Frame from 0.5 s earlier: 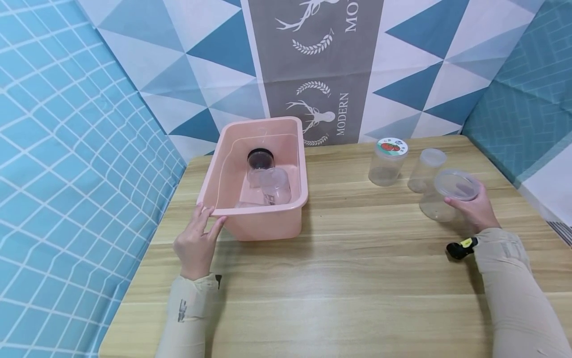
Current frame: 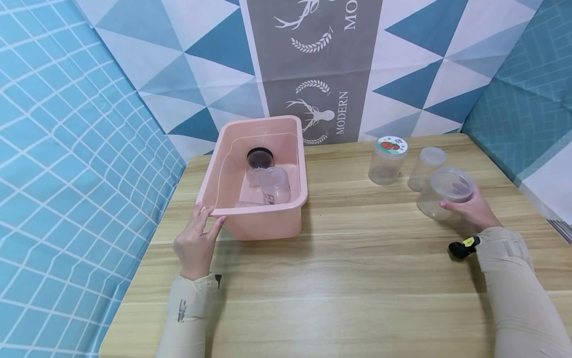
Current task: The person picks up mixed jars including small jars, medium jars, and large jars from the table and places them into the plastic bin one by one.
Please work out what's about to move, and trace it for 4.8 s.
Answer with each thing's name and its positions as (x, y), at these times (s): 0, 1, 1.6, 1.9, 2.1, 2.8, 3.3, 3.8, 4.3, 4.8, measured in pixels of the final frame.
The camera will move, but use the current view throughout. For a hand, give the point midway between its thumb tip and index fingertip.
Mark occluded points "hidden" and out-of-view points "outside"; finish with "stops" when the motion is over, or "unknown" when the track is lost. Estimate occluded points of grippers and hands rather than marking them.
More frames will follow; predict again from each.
large clear plastic jar: (444, 193) (446, 191) (452, 176) (451, 174) (458, 171) (461, 173) (460, 171) (462, 163) (456, 165) (458, 166)
right hand: (449, 188) (451, 183) (457, 172) (456, 169) (462, 167) (464, 165) (464, 164) (465, 155) stops

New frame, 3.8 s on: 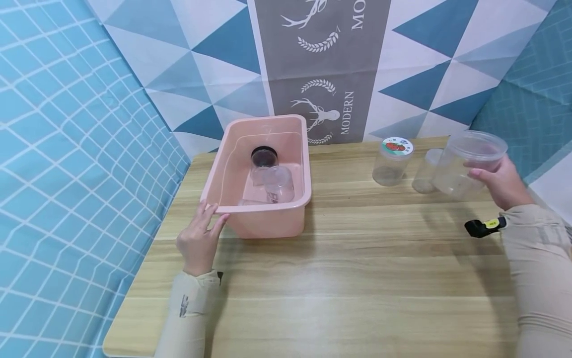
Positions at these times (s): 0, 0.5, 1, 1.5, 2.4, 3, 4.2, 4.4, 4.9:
large clear plastic jar: (468, 165) (462, 167) (464, 169) (463, 170) (458, 163) (452, 164) (443, 162) (442, 162) (424, 166)
right hand: (471, 157) (467, 158) (468, 160) (469, 162) (463, 153) (457, 154) (447, 152) (445, 153) (428, 159)

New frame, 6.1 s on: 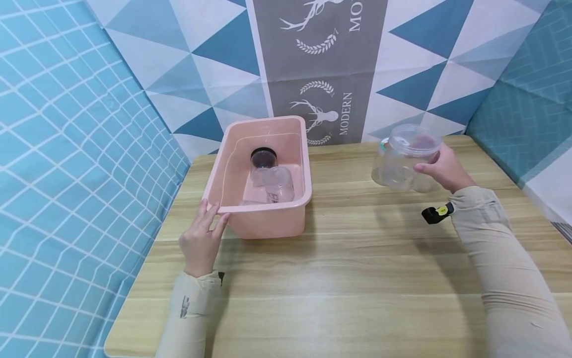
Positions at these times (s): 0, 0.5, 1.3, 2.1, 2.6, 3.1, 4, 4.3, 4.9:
large clear plastic jar: (409, 157) (395, 152) (380, 148) (354, 156) (340, 153) (323, 155) (321, 146) (316, 142) (288, 136)
right hand: (411, 151) (397, 143) (382, 139) (352, 150) (340, 149) (321, 150) (317, 140) (313, 136) (285, 129)

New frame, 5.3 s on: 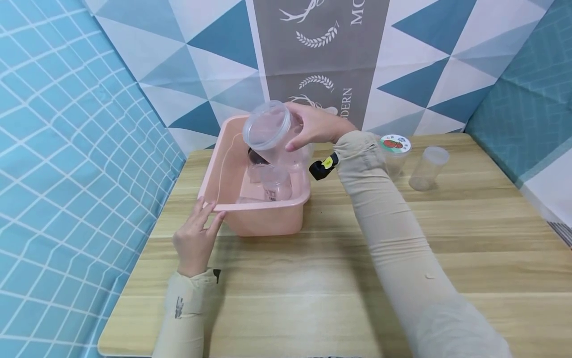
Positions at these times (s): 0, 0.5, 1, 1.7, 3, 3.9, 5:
large clear plastic jar: (276, 137) (260, 141) (248, 153) (275, 177) stops
right hand: (273, 130) (257, 133) (241, 148) (248, 126) (287, 135) (305, 163) (328, 181)

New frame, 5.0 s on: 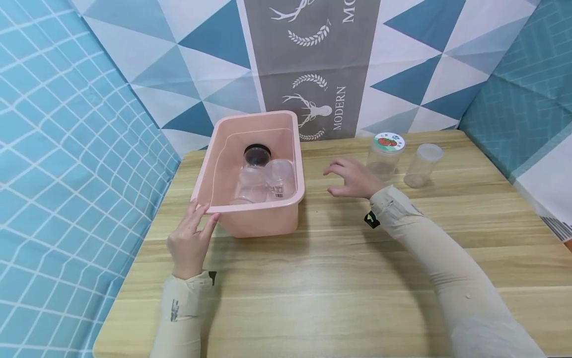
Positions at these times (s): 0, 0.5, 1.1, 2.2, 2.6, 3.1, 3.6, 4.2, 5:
right hand: (322, 181) (337, 177) (365, 163) (397, 158) (407, 153) (428, 150) (441, 151) (442, 153) (432, 156)

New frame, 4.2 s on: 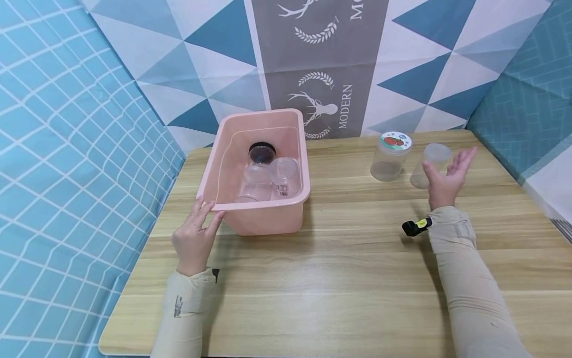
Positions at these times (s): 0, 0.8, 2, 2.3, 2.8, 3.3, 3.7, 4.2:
right hand: (451, 153) (440, 156) (433, 153) stops

